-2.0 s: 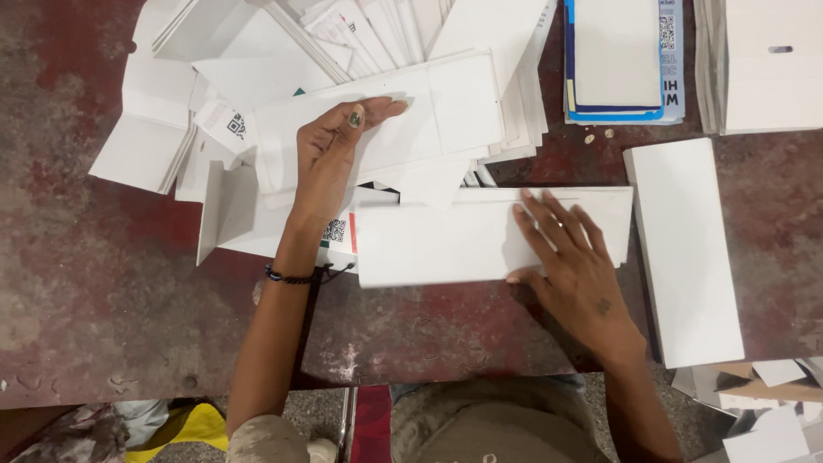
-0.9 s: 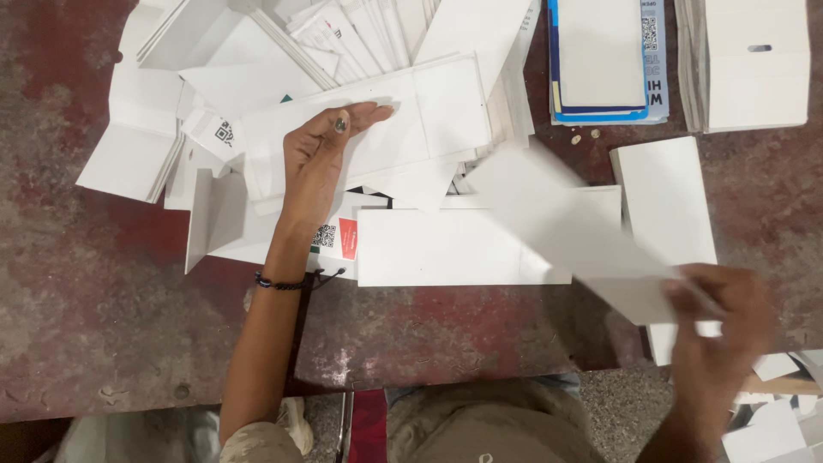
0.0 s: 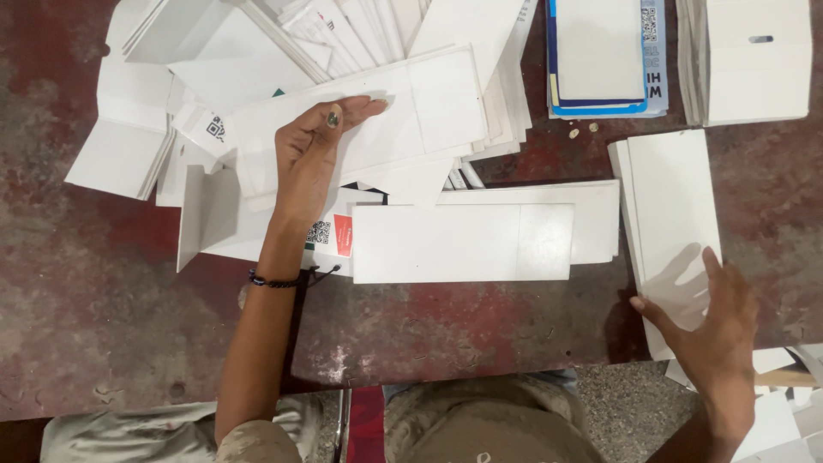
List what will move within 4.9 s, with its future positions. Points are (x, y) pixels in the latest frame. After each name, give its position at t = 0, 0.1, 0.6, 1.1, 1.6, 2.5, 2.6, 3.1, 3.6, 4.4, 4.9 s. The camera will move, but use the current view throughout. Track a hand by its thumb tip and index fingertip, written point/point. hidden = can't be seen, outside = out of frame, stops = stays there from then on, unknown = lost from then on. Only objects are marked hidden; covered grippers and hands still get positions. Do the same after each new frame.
long white card: (463, 243) (463, 243) (463, 243) (454, 243) (451, 265) (684, 246) (686, 244) (669, 244) stops
long white card: hidden hidden hidden hidden (498, 228) (498, 228) (498, 228) (498, 228) (488, 240) (471, 292) (532, 280)
right hand: (634, 309)/(709, 253) (632, 308)/(702, 253) (614, 295)/(674, 239) (495, 287)/(507, 210) (497, 313)/(500, 247) (669, 297)/(731, 281) (663, 299)/(725, 287) (637, 301)/(710, 269) (512, 278)/(536, 218) (505, 332)/(500, 259) (565, 351)/(600, 270)

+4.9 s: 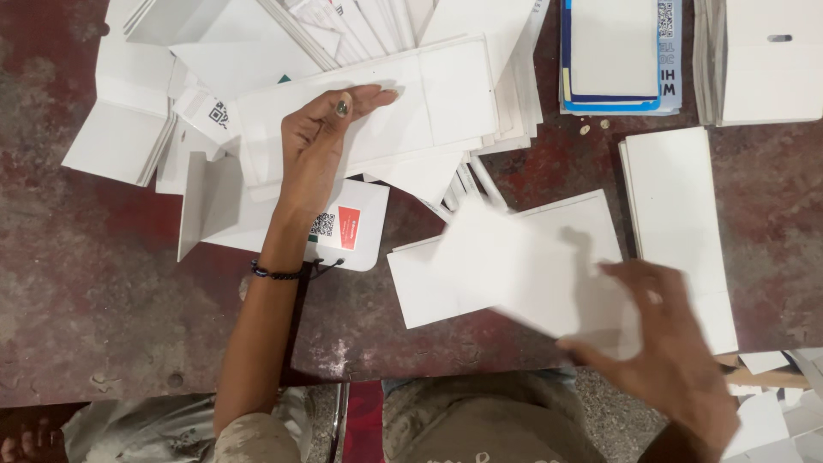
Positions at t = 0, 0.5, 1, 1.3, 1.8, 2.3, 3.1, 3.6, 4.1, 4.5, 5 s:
long white card: (540, 280) (678, 253) (679, 246) (679, 245) (679, 245) (679, 245) (679, 245) hidden hidden hidden hidden
long white card: (431, 283) (431, 283) (431, 283) (431, 283) (492, 280) (474, 310) (519, 295) (686, 238) (680, 242) stops
long white card: hidden hidden hidden hidden (506, 241) (506, 241) (506, 241) (506, 241) (506, 241) (484, 270) (487, 268)
right hand: (567, 352)/(605, 271) (654, 300)/(734, 301) (648, 294)/(725, 286) (626, 288)/(689, 250) (535, 329)/(551, 262) (518, 349)/(526, 271) (556, 359)/(575, 290) (664, 302)/(747, 292) (658, 304)/(737, 279) (545, 290)/(539, 213) (541, 296)/(522, 217)

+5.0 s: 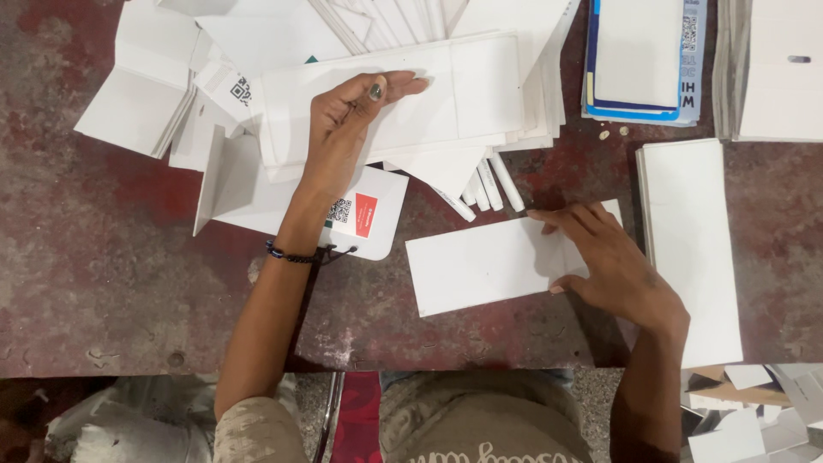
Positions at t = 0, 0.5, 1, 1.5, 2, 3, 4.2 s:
long white card: (518, 258) (518, 256) (513, 292) (719, 238) (689, 244) (690, 201) (690, 201)
long white card: (392, 99) (392, 99) (392, 99) (392, 99) (392, 99) (391, 91) (576, 143)
left hand: (379, 89)/(411, 79) (380, 86)/(410, 77) (379, 84)/(411, 77) (379, 81)/(409, 74) (378, 85)/(410, 80) (453, 172)/(477, 145) (465, 186)/(479, 154)
right hand: (550, 294)/(536, 215) (558, 290)/(548, 201) (556, 277)/(556, 261) (753, 280)/(783, 272) (653, 295)/(721, 255) (492, 139)/(467, 56) (624, 253)/(670, 169)

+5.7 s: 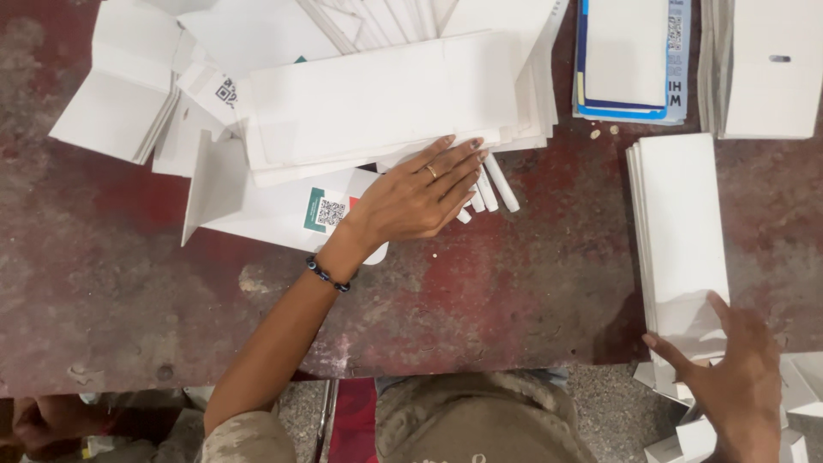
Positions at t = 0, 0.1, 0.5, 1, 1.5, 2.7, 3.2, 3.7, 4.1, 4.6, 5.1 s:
long white card: (383, 98) (383, 98) (383, 98) (385, 97) (455, 84) (704, 242) (695, 249) (693, 247) (693, 247) (673, 271) (673, 271)
right hand: (651, 341)/(716, 303) (658, 327)/(721, 279) (554, 208)/(547, 133) (490, 145)/(455, 45) (567, 146)/(535, 55) (672, 329)/(761, 285) (655, 328)/(728, 284) (653, 326)/(724, 288) (658, 326)/(727, 288) (566, 188)/(556, 101) (511, 145)/(491, 47)

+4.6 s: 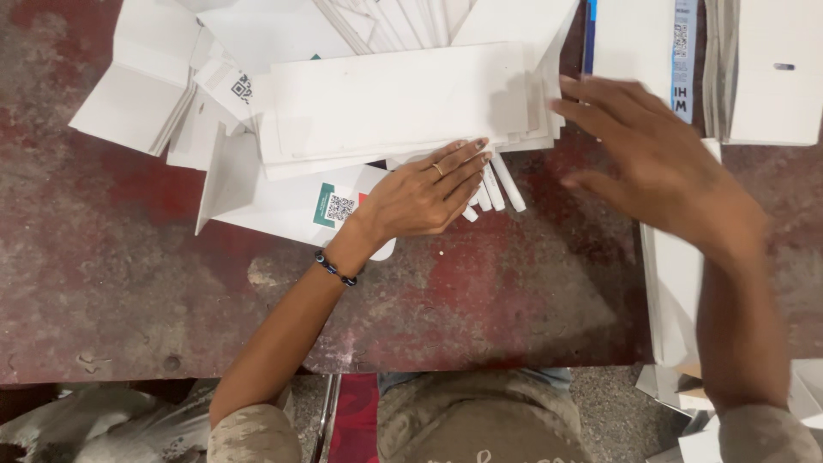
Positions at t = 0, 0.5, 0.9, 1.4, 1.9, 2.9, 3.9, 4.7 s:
long white card: (399, 99) (410, 102) (519, 101) (654, 185) (692, 240) (666, 254) stops
short white card: hidden hidden hidden (375, 105) (375, 105) (375, 105) (455, 101) (655, 181)
right hand: (568, 188)/(559, 104) (515, 148)/(497, 54) (606, 194)/(619, 98) (675, 297)/(744, 233) (662, 343)/(746, 307) (549, 190)/(521, 143) (506, 157)/(492, 62) (656, 257)/(727, 175)

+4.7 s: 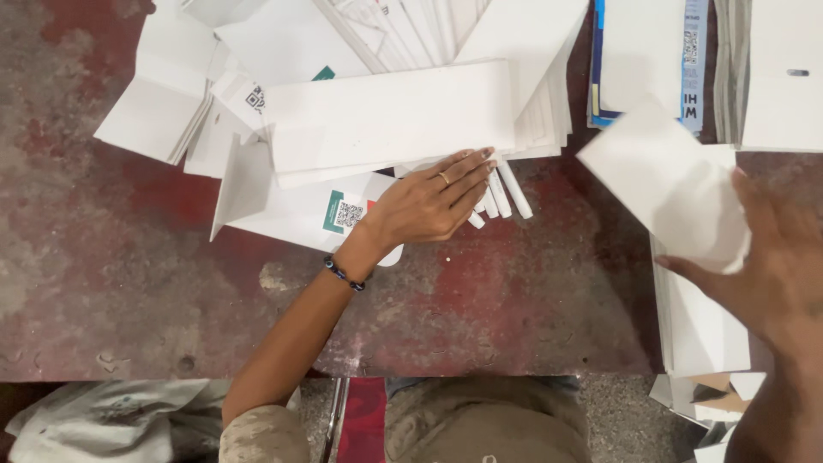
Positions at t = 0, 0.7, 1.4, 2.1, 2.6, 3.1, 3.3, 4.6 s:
short white card: (669, 188) (704, 264) (682, 285) (682, 285) (682, 285) (682, 285) (682, 285) hidden
long white card: (392, 116) (392, 116) (392, 116) (395, 120) (471, 110) (474, 111) (535, 116) (707, 261)
right hand: (669, 264)/(744, 181) (658, 314)/(751, 295) (550, 216)/(560, 150) (507, 162)/(486, 62) (569, 171)/(566, 65) (543, 177)/(538, 66) (582, 200)/(616, 84) (668, 330)/(759, 311)

